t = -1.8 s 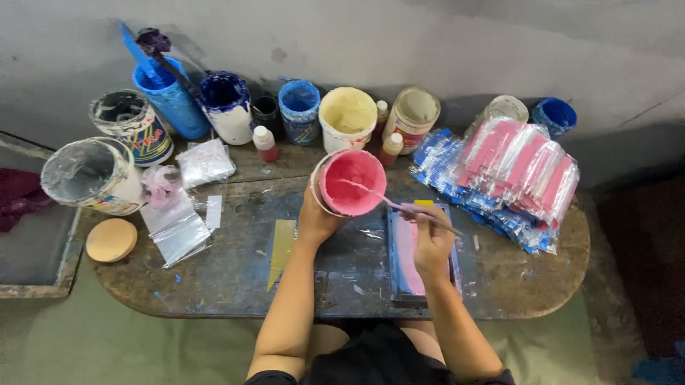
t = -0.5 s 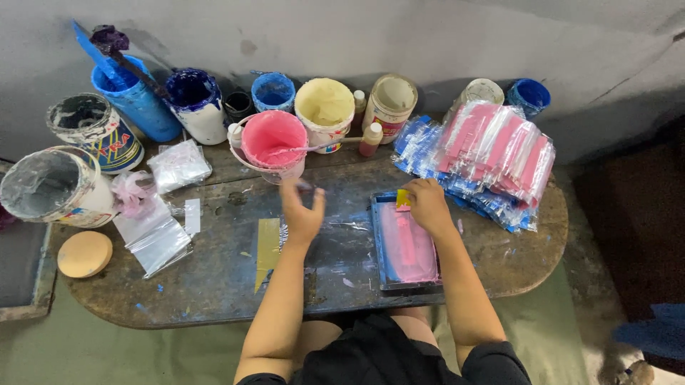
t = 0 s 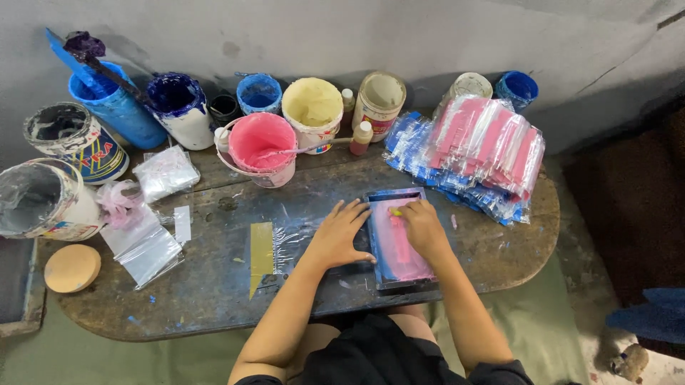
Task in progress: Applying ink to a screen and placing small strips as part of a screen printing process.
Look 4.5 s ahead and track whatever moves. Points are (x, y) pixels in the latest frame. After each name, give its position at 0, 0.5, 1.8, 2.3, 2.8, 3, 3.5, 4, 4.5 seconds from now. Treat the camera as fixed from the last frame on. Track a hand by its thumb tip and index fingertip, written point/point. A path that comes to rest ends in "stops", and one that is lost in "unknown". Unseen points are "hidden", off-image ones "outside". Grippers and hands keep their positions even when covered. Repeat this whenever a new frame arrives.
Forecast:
small yellow squeegee: (397, 213) (395, 234) (410, 234) (400, 258) (397, 210) (396, 231) (404, 270) (402, 203) (397, 197)
left hand: (375, 262)/(372, 213) (379, 262)/(372, 214) (380, 263)/(372, 214) (380, 262)/(371, 213) (380, 264)/(371, 215) (380, 263)/(371, 214) (380, 263)/(372, 214) (382, 266)/(372, 214) (377, 246)/(367, 206)
right hand: (403, 216)/(397, 212) (406, 237)/(397, 233) (420, 239)/(409, 234) (408, 261)/(402, 257) (403, 208)/(396, 209) (406, 232)/(395, 231) (414, 268)/(402, 267) (406, 199)/(401, 192) (399, 190)/(396, 183)

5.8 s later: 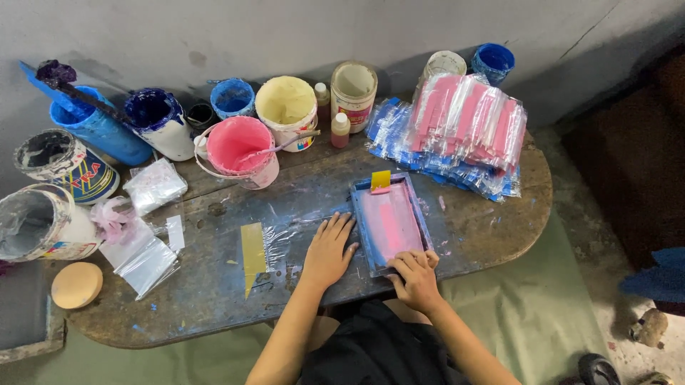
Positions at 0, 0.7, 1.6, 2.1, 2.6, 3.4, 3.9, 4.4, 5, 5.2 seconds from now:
small blue screen printing frame: (391, 227) (411, 217) (348, 232) (356, 232) stops
small yellow squeegee: (381, 182) (381, 182) (381, 182) (381, 182) (381, 182) (381, 182) (332, 193) (336, 229) (347, 212) (345, 195)
left hand: (357, 245)/(354, 220) (355, 241)/(351, 218) (322, 249)/(308, 224) (328, 246)/(315, 222) (329, 246)/(316, 222) (327, 247)/(317, 225) (326, 242)/(318, 222) stops
right hand: (388, 273)/(389, 265) (417, 264)/(408, 261) (354, 277)/(342, 280) (359, 276)/(347, 277) (360, 276)/(348, 278) (368, 249)/(364, 234) (347, 192)/(345, 185) (356, 235)/(350, 231) (364, 217)/(364, 216) (358, 198)/(358, 197)

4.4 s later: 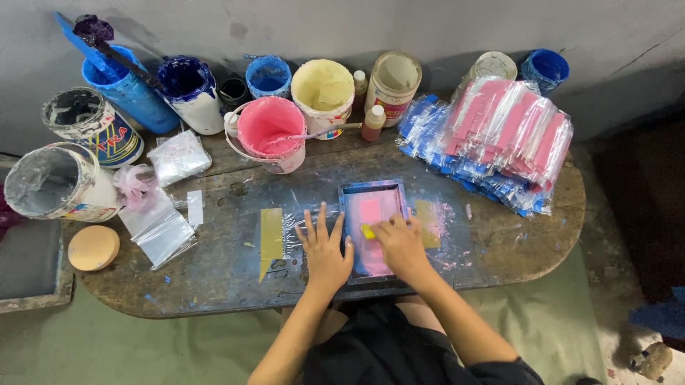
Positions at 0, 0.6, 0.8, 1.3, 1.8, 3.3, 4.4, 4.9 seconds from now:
small yellow squeegee: (369, 231) (384, 215) (379, 195) (362, 221) (372, 266) (377, 260) (344, 275) (344, 275)
left hand: (347, 238)/(343, 215) (347, 238)/(342, 215) (347, 239)/(342, 214) (347, 238)/(342, 213) (347, 238)/(342, 213) (348, 240)/(343, 215) (351, 237)/(338, 238) (345, 233)/(338, 237)
right hand: (377, 235)/(372, 230) (389, 218)/(389, 217) (384, 197)/(384, 196) (373, 225)/(366, 220) (380, 269)/(374, 265) (382, 261)/(379, 260) (427, 243)/(421, 239) (426, 242)/(422, 240)

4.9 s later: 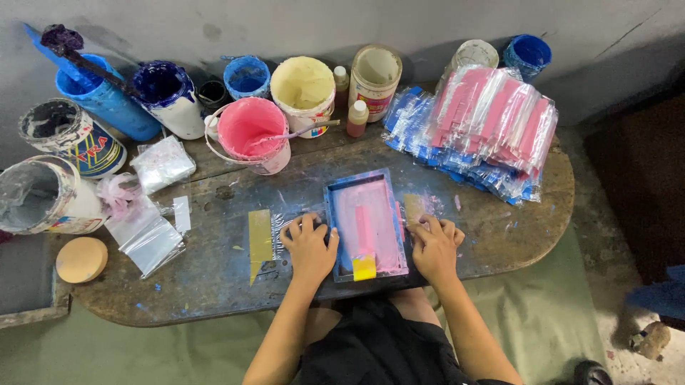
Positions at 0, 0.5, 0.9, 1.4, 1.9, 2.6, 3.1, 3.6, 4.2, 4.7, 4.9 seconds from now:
small blue screen printing frame: (366, 227) (325, 227) (326, 235) (334, 232) (335, 231) (328, 231) stops
small yellow squeegee: (364, 267) (364, 267) (364, 267) (364, 267) (364, 267) (364, 267) (364, 267) (326, 264) (331, 208) (330, 260) (333, 231)
left hand: (333, 230)/(326, 234) (293, 234)/(285, 240) (293, 238)/(286, 244) (300, 233)/(294, 240) (302, 232)/(296, 238) (296, 232)/(288, 236) (300, 232)/(290, 237) (305, 233)/(285, 229) (302, 233)/(285, 222) stops
right hand: (415, 234)/(411, 232) (417, 231)/(414, 230) (417, 229)/(412, 227) (418, 228)/(413, 223) (407, 235)/(402, 231) (401, 238)/(393, 235) (381, 252)/(374, 244) (333, 267)/(329, 261) (335, 211)/(334, 210) (339, 262)/(335, 261) (340, 233)/(338, 233)

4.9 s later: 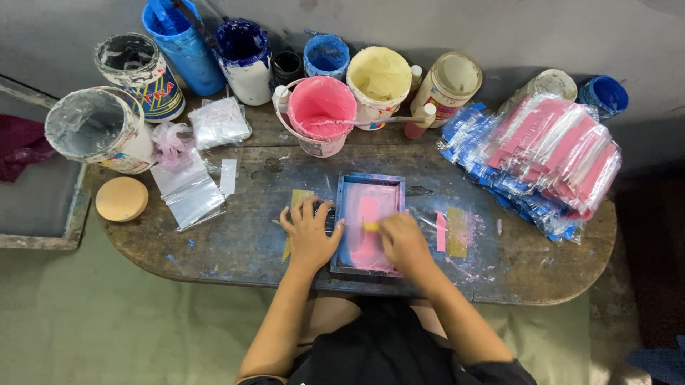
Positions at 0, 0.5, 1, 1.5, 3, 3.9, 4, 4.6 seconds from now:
small yellow squeegee: (371, 227) (362, 226) (374, 201) (376, 221) (372, 260) (366, 263) (369, 265) (409, 262)
left hand: (343, 221)/(330, 207) (342, 219)/(331, 207) (343, 221)/(331, 208) (340, 219)/(332, 207) (344, 220)/(331, 210) (346, 219)/(331, 212) (343, 221)/(331, 212) (347, 219)/(329, 223)
right hand: (381, 230)/(379, 230) (376, 234)/(364, 225) (384, 202)/(376, 202) (393, 231)/(385, 224) (382, 259)/(376, 259) (367, 273)/(367, 258) (371, 276)/(370, 258) (461, 247)/(452, 236)

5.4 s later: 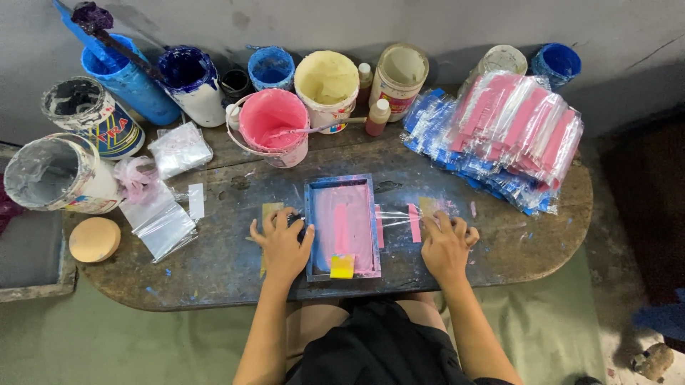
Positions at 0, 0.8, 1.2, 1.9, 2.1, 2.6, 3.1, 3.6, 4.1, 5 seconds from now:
small blue screen printing frame: (342, 227) (316, 223) (306, 232) (310, 232) stops
small yellow squeegee: (341, 266) (341, 266) (341, 266) (341, 266) (341, 266) (247, 286) (240, 276) (240, 278) (255, 240) (246, 231)
left hand: (309, 224)/(302, 229) (283, 226)/(275, 232) (272, 233)/(265, 240) (277, 231)/(271, 238) stops
right hand: (433, 230)/(426, 224) (435, 225)/(430, 221) (442, 217)/(440, 209) (415, 224)/(410, 218) (384, 237)/(374, 229) (317, 274)/(311, 262) (318, 257)/(312, 249) (316, 255)/(315, 251) (318, 226)/(313, 221) (313, 212)/(312, 209)

